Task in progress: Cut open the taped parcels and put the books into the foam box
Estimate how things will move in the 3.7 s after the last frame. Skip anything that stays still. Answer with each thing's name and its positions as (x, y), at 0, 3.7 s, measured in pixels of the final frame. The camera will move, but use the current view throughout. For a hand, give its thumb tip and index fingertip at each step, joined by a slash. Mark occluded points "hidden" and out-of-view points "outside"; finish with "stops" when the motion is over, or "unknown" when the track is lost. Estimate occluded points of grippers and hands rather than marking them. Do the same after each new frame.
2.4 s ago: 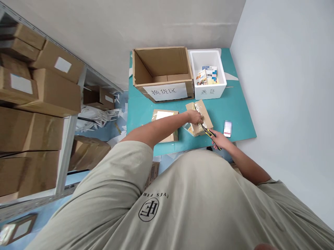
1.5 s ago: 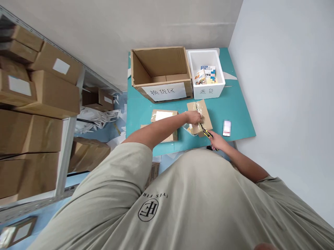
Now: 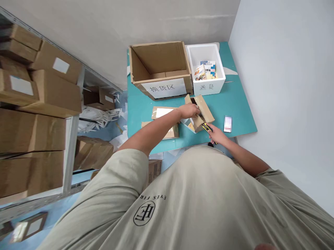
small taped cardboard parcel: (199, 113) (190, 118)
left hand: (195, 117)/(195, 116) (191, 131)/(195, 122)
right hand: (207, 130)/(205, 124) (211, 132)/(211, 130)

